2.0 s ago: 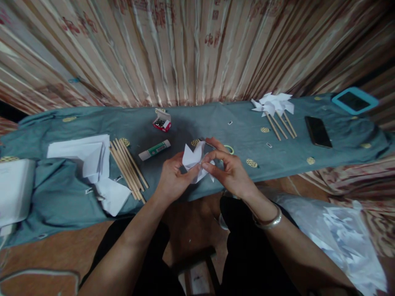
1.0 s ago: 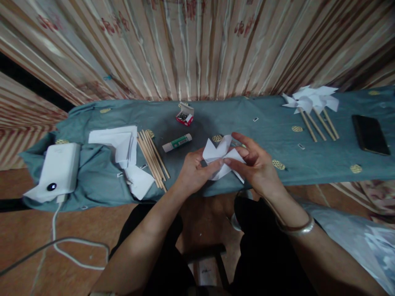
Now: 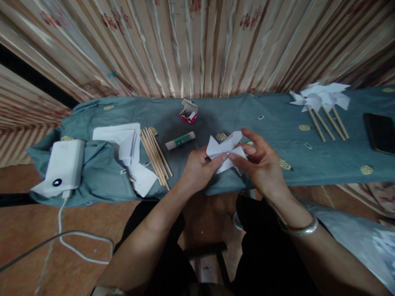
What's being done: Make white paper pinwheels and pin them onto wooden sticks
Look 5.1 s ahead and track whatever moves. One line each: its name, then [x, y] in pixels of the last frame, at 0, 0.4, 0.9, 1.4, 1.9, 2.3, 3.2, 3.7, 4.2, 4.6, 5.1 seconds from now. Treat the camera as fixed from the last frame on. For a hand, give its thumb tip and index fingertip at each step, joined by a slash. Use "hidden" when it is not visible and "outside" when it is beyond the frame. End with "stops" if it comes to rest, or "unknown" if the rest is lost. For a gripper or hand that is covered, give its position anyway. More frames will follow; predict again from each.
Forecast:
left hand: [229, 155]/[228, 157] [228, 154]/[227, 156] [224, 154]/[223, 159] [225, 150]/[223, 156] [224, 150]/[221, 151] [223, 149]/[222, 148] [222, 149]/[221, 148] [222, 149]/[221, 148] [222, 149]/[222, 148] [223, 151]/[221, 146] [227, 152]/[219, 147]
right hand: [229, 155]/[239, 131] [226, 155]/[236, 133] [225, 154]/[236, 135] [226, 150]/[237, 133] [225, 150]/[235, 132] [224, 150]/[234, 132] [223, 149]/[233, 136] [223, 150]/[231, 138] [223, 149]/[232, 135] [223, 150]/[231, 137] [223, 152]/[227, 138]

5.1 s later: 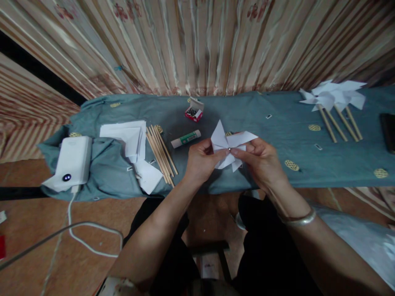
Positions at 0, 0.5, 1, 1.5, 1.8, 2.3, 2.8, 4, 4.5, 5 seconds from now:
white paper pinwheel: [230, 148] [228, 149] [224, 150] [218, 150] [217, 151] [215, 151] [215, 151] [218, 148] [217, 148] [185, 126]
left hand: [234, 151]/[226, 146] [236, 152]/[226, 148] [228, 154]/[222, 150] [221, 154]/[216, 149] [219, 153]/[215, 150] [218, 153]/[214, 151] [220, 153]/[214, 151] [220, 149]/[216, 147] [218, 149]/[215, 146] [187, 129]/[184, 127]
right hand: [230, 151]/[234, 137] [229, 151]/[230, 139] [224, 153]/[225, 143] [218, 153]/[219, 144] [216, 153]/[217, 144] [215, 152]/[216, 146] [214, 153]/[216, 147] [218, 148]/[219, 142] [218, 147]/[219, 141] [226, 135]/[229, 133]

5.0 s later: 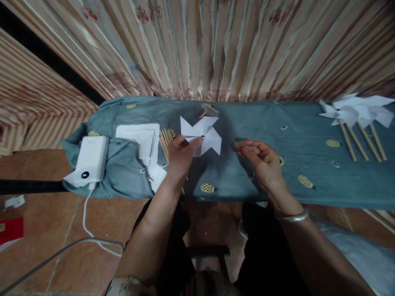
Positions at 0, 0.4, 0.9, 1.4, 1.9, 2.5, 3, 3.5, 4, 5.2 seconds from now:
white paper pinwheel: [202, 136] [181, 125] [180, 122] [171, 120] [197, 136] [218, 148] [220, 151] [239, 154] [244, 155] [245, 182]
wooden stick: [178, 157] [178, 157] [178, 157] [178, 157] [178, 157] [178, 157] [178, 157] [178, 157] [180, 158] [232, 186]
left hand: [204, 139]/[200, 136] [183, 126]/[179, 126] [182, 124]/[179, 122] [174, 123]/[171, 122] [197, 137]/[195, 135] [221, 151]/[217, 147] [220, 152]/[218, 149] [177, 152]/[179, 144] [179, 151]/[177, 140] [238, 191]/[235, 190]
right hand: [241, 147]/[244, 144] [231, 142]/[232, 139] [218, 140]/[215, 139] [213, 139]/[210, 137] [224, 131]/[216, 136] [219, 151]/[220, 148] [222, 153]/[222, 153] [238, 157]/[239, 153] [245, 159]/[245, 154] [251, 187]/[249, 184]

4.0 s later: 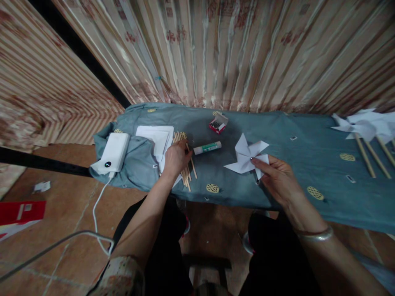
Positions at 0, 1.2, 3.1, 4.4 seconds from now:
white paper pinwheel: [250, 157] [249, 180] [264, 192] [258, 174]
wooden stick: [190, 157] [236, 182] [235, 184] [236, 187]
left hand: [189, 151]/[188, 141] [241, 188]/[239, 189] [235, 190]/[239, 195] [237, 194]/[241, 194]
right hand: [250, 160]/[250, 156] [254, 185]/[252, 182] [270, 196]/[259, 187] [260, 175]/[260, 174]

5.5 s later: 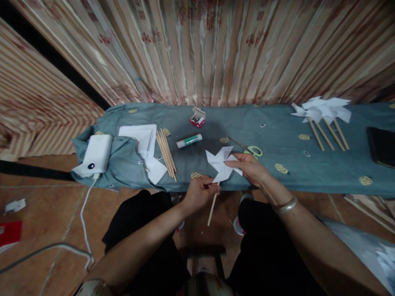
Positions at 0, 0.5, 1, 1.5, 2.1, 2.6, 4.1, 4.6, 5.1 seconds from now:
white paper pinwheel: [223, 164] [220, 170] [220, 174] [219, 173] [220, 173] [220, 174] [221, 173] [219, 167] [225, 157]
wooden stick: [215, 196] [217, 204] [218, 209] [219, 208] [221, 208] [221, 209] [225, 209] [220, 199] [216, 188]
left hand: [221, 188]/[220, 192] [226, 197]/[223, 193] [227, 199]/[223, 194] [228, 198]/[222, 194] [229, 198]/[224, 196] [230, 198]/[222, 195] [231, 198]/[225, 197] [230, 193]/[222, 190] [225, 182]/[221, 179]
right hand: [222, 166]/[224, 163] [220, 173]/[224, 171] [221, 173]/[226, 173] [220, 174]/[225, 172] [219, 176]/[225, 172] [220, 176]/[227, 173] [218, 178]/[226, 172] [220, 169]/[222, 167] [226, 157]/[227, 157]

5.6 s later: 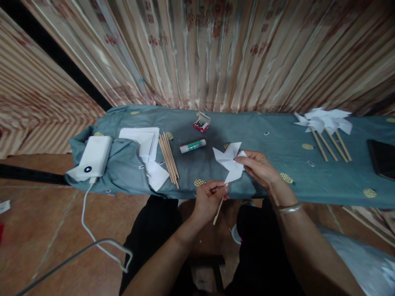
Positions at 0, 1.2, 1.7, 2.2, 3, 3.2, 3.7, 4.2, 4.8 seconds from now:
white paper pinwheel: [231, 160] [236, 147] [239, 141] [239, 142] [235, 140] [234, 139] [233, 138] [234, 139] [241, 146]
wooden stick: [223, 194] [225, 179] [224, 171] [223, 171] [223, 170] [222, 169] [222, 168] [223, 168] [226, 171]
left hand: [233, 187]/[228, 187] [230, 174]/[229, 174] [228, 169]/[229, 167] [226, 169]/[228, 167] [226, 168]/[227, 166] [225, 168]/[226, 165] [225, 168]/[226, 164] [225, 168]/[226, 165] [228, 172]/[230, 169]
right hand: [231, 160]/[233, 163] [247, 145]/[247, 146] [253, 138]/[254, 140] [253, 140]/[254, 143] [247, 144]/[249, 146] [246, 145]/[247, 147] [246, 145]/[246, 148] [241, 148]/[238, 150] [242, 147]/[243, 147]

